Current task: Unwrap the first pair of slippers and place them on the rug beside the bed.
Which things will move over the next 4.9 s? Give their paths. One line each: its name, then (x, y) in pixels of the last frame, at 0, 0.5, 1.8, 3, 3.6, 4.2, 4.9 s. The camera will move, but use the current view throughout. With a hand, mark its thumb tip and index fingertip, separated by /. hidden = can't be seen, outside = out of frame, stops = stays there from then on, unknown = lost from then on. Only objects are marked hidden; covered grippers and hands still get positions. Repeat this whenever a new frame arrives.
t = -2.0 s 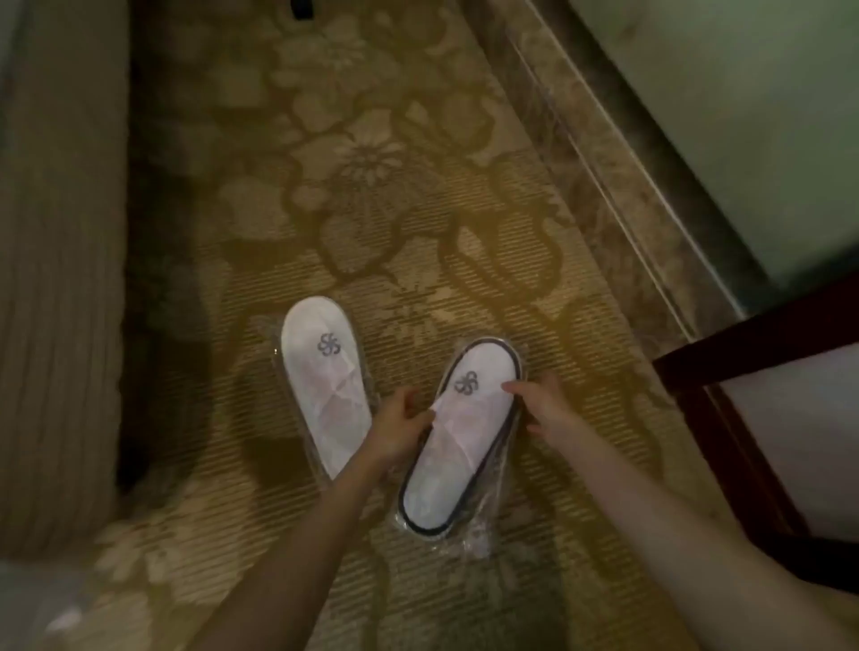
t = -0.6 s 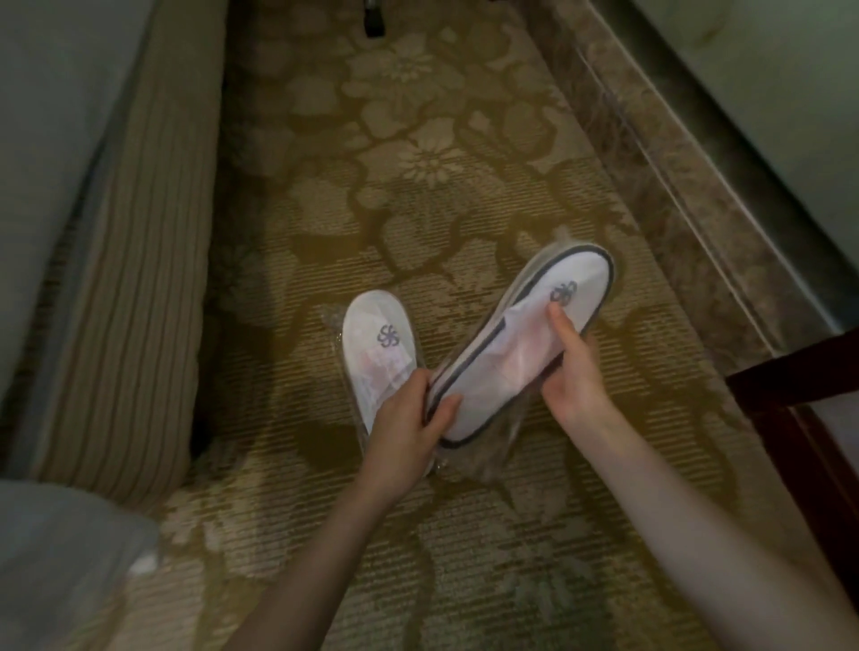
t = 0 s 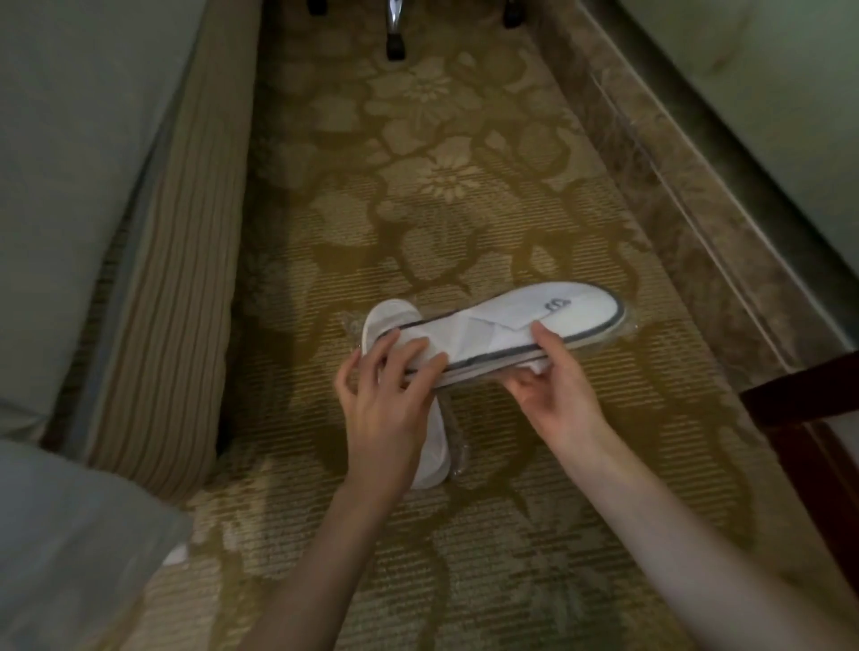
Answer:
dark-trimmed white slipper with folded upper: (494, 329) (517, 332) (527, 344) (524, 324) (544, 327) (543, 336) (524, 347)
clear plastic slipper wrapper: (499, 336) (520, 337) (526, 346) (526, 324) (543, 329) (540, 338) (524, 347)
left hand: (425, 391)/(432, 359) (432, 377)/(422, 351) (365, 380)/(375, 380) (397, 392)/(391, 409) (384, 393)/(391, 406) (373, 395)/(380, 385) (388, 377)/(383, 396)
right hand: (519, 326)/(521, 322) (524, 342)/(533, 330) (525, 366)/(527, 344) (508, 358)/(529, 329) (537, 353)/(552, 324) (544, 356)/(557, 324) (525, 369)/(534, 337)

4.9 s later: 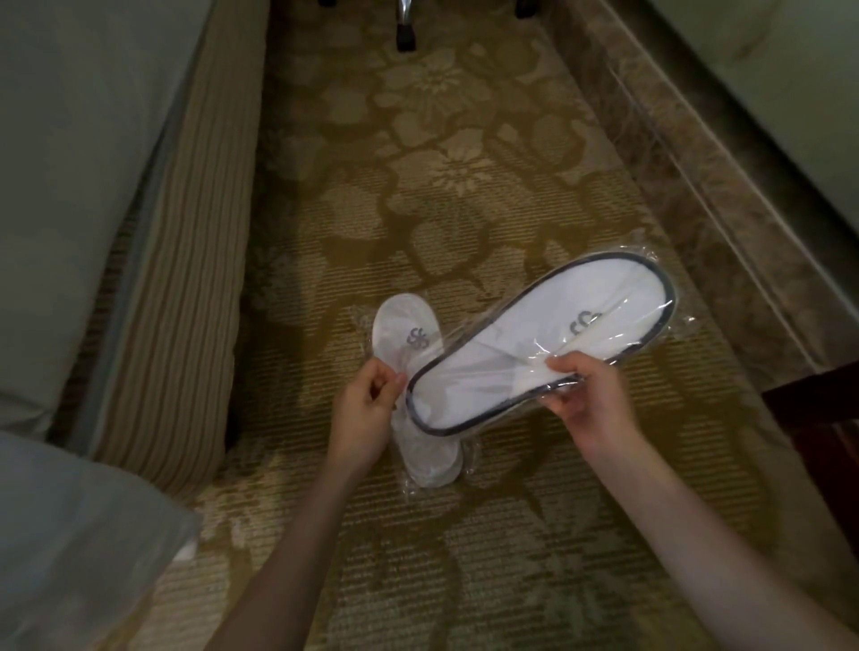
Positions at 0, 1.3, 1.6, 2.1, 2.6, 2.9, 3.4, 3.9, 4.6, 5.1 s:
dark-trimmed white slipper with folded upper: (542, 342) (534, 332) (526, 335) (525, 340) (478, 354) (443, 360) (376, 324) (432, 309) (520, 324) (460, 354)
dark-trimmed white slipper: hidden hidden hidden hidden hidden hidden (418, 339) (474, 324) (577, 303) (519, 300)
clear plastic slipper wrapper: (544, 342) (531, 332) (525, 336) (528, 340) (544, 337) (542, 334) (618, 368) (616, 397) stops
left hand: (401, 373)/(396, 392) (367, 350)/(369, 334) (382, 365)/(407, 358) (395, 366)/(413, 371) (359, 386)/(366, 376) (322, 389)/(335, 385) (288, 411)/(291, 418) (342, 395)/(353, 386) (482, 416)/(483, 375) (502, 390)/(464, 359)
right hand: (543, 365)/(552, 333) (542, 358)/(543, 334) (539, 357)/(537, 328) (536, 362)/(535, 334) (571, 337)/(558, 333) (578, 338)/(570, 338) (672, 398)/(666, 398) (521, 392)/(513, 396) (496, 362)/(490, 344) (485, 343)/(462, 341)

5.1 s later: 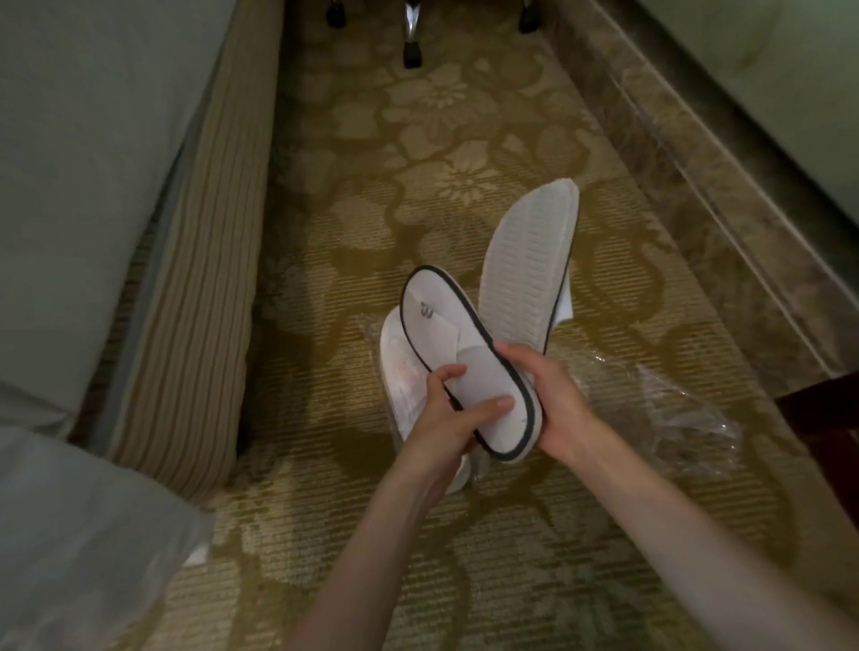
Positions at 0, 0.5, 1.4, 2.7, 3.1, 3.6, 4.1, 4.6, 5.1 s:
dark-trimmed white slipper with folded upper: (466, 360) (453, 340) (413, 305) hidden outside outside outside outside (365, 102)
dark-trimmed white slipper: (523, 306) (507, 315) (521, 300) hidden outside outside outside outside (412, 77)
left hand: (508, 395)/(471, 365) (472, 382)/(449, 348) (419, 346)/(395, 306) unknown
right hand: (490, 349)/(468, 348) (514, 316)/(471, 324) (523, 330)/(524, 318) unknown

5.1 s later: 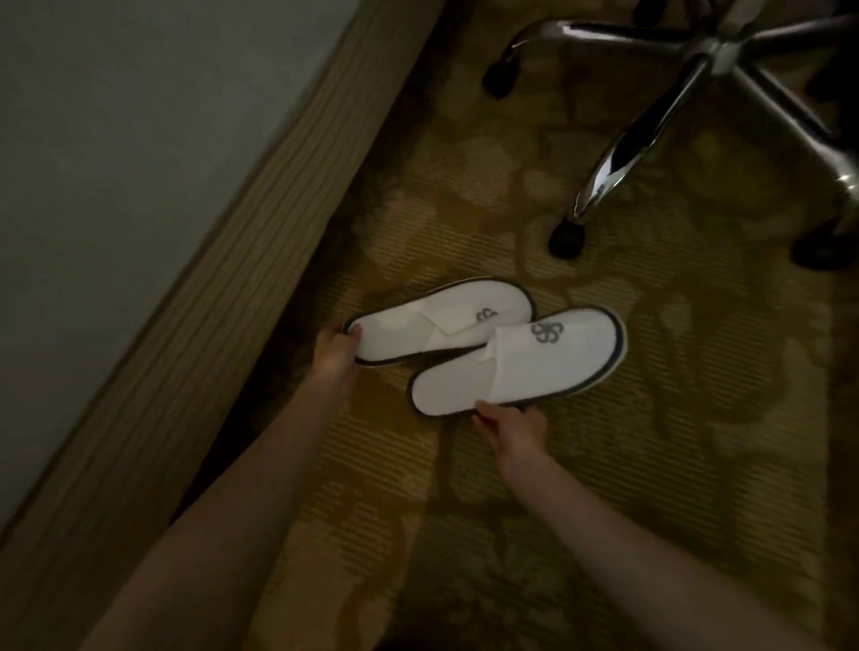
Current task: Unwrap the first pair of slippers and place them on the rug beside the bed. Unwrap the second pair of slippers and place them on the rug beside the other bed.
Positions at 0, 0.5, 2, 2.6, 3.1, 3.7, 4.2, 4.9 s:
dark-trimmed white slipper with folded upper: (440, 319) (450, 305) (441, 304) (427, 295) stops
dark-trimmed white slipper: (518, 362) (480, 379) (408, 369) (407, 367) (406, 367) (400, 360) stops
left hand: (359, 326)/(351, 323) (391, 321)/(370, 286) (375, 359)/(329, 324) (396, 384)/(353, 336) (374, 373)/(355, 341) (364, 365)/(378, 364) unknown
right hand: (474, 406)/(490, 391) (442, 410)/(432, 413) (485, 328)/(505, 272) (471, 339)/(483, 280) (481, 329)/(491, 283) (536, 335)/(527, 332) unknown

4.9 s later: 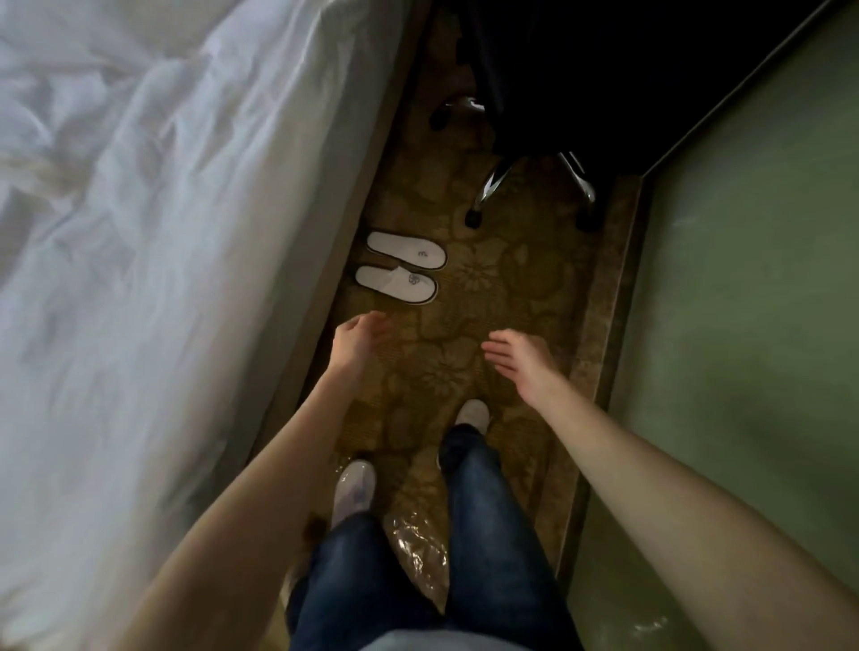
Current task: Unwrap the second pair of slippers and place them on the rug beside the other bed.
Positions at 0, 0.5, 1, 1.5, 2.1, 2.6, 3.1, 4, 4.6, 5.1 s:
wrapped pair of all-white slippers: (353, 494) (353, 494) (353, 494) (353, 494) (353, 494) (352, 505) (369, 503) (352, 514) (370, 512) (379, 512)
left hand: (373, 317)/(387, 316) (264, 453)/(284, 449) (263, 576)/(278, 568) outside/(289, 632) (328, 562)/(319, 545) (341, 542)/(331, 528) (336, 546)/(337, 534) (319, 540)/(322, 543) (320, 539)/(321, 539) (319, 530)/(320, 527)
right hand: (498, 335)/(488, 337) (382, 470)/(383, 460) outside/(382, 646) outside (374, 571)/(374, 568) (350, 530)/(360, 520) (365, 531)/(368, 515) (340, 537)/(338, 520) (358, 525)/(365, 520) (360, 528)/(374, 512)

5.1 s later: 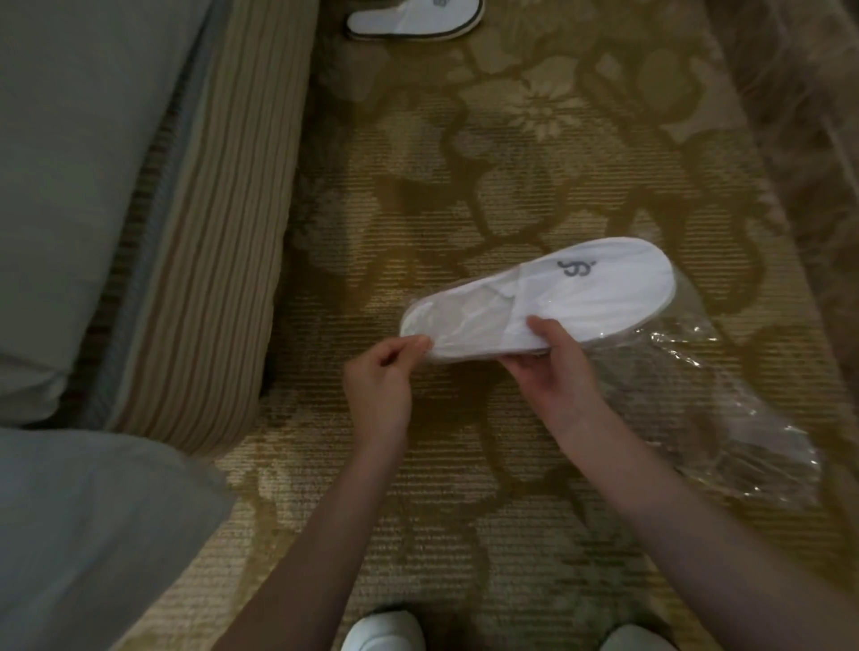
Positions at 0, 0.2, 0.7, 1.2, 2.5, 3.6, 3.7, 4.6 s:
wrapped pair of all-white slippers: (540, 301) (543, 296) (559, 294) (554, 281) (553, 294) (565, 299) (568, 298) (596, 283)
left hand: (426, 337)/(426, 334) (414, 336)/(418, 333) (376, 343)/(388, 336) (359, 320)/(403, 321) (408, 339)/(412, 366) (395, 360)/(432, 352) (397, 358)/(430, 330) (376, 311)/(381, 302)
right hand: (518, 320)/(528, 302) (518, 316)/(529, 298) (546, 313)/(552, 295) (536, 303)/(547, 283) (546, 314)/(555, 296) (572, 309)/(576, 293) (576, 307)/(578, 293) (599, 297)/(605, 283)

